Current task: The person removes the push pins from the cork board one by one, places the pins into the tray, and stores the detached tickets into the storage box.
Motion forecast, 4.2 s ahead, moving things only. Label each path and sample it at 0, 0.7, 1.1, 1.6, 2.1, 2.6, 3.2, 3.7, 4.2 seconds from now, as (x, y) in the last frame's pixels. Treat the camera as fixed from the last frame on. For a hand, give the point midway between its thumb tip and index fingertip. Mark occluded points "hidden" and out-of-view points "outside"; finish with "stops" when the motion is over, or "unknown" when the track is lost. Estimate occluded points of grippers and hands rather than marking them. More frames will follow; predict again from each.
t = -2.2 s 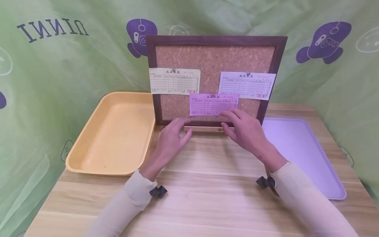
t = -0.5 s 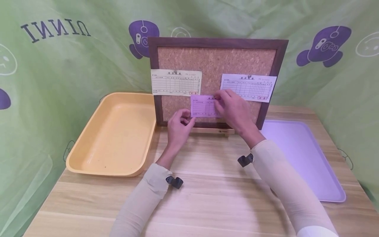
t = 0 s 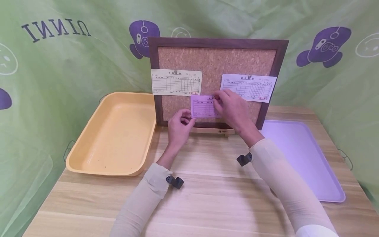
right hand: (214, 97) (214, 97) (214, 97) (214, 97) (214, 98) (214, 98) (214, 101) (216, 106) (230, 112)

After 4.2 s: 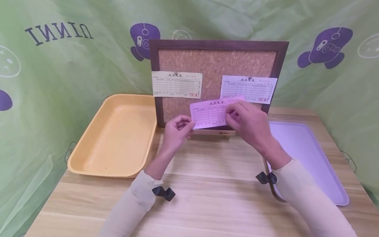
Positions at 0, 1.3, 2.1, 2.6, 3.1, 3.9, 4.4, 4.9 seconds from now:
pink paper ticket: (217, 113) (173, 114) (149, 112) (135, 111) (133, 116) (136, 132) stops
left hand: (194, 122) (144, 126) (122, 122) (107, 120) (106, 124) (115, 137) (117, 139) (117, 141)
right hand: (230, 114) (269, 130) (276, 134) (278, 138) (278, 139) (275, 145) (273, 148) (273, 150)

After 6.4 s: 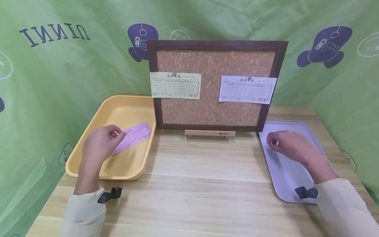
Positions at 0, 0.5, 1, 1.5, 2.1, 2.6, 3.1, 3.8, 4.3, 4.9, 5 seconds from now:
left hand: (121, 135) (133, 123) (144, 117) (156, 106) (152, 92) (152, 90) (154, 90) (153, 92) stops
right hand: (271, 146) (258, 139) (238, 128) (220, 119) (207, 104) (196, 91) (193, 82) (184, 75) (177, 73) (175, 73) (174, 73)

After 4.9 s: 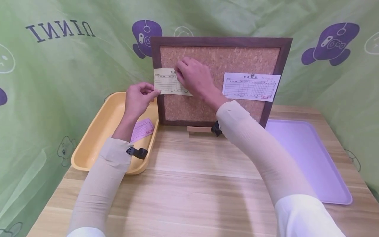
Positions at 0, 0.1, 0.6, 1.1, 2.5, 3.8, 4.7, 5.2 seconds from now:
pale yellow paper ticket: (178, 82) (178, 82) (177, 82) (177, 82) (178, 85) (170, 102) (150, 110) (139, 113)
left hand: (156, 90) (156, 90) (157, 91) (157, 91) (158, 96) (147, 112) (126, 120) (116, 122)
right hand: (178, 70) (177, 70) (178, 70) (179, 71) (180, 77) (205, 106) (245, 125) (265, 132)

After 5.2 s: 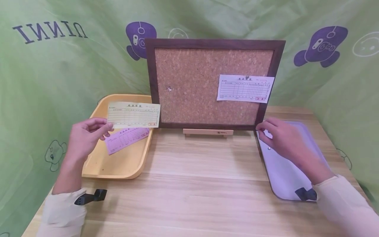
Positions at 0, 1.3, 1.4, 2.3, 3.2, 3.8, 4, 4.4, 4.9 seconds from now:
pale yellow paper ticket: (134, 115) (131, 133) (131, 133) (132, 138) (132, 139) (131, 140) (129, 142) stops
left hand: (110, 125) (109, 135) (109, 136) (112, 143) (113, 141) (112, 139) (114, 136) (124, 133) (137, 128)
right hand: (261, 133) (282, 143) (282, 144) (281, 154) (281, 156) (281, 154) (281, 152) (282, 145) (279, 141)

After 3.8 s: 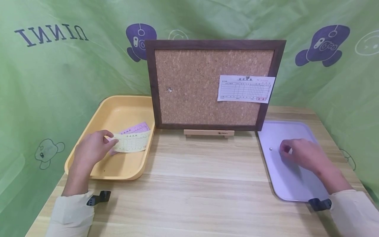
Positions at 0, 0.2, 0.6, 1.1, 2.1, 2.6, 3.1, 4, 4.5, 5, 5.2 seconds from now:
left hand: (113, 140) (115, 138) (125, 134) (137, 129) (178, 130) (198, 132) (208, 123) (219, 105) (220, 101) (221, 98) (222, 98)
right hand: (283, 154) (283, 152) (283, 145) (280, 142) (268, 126) (262, 114) (256, 107) (252, 90) (252, 83) (252, 78) (251, 77)

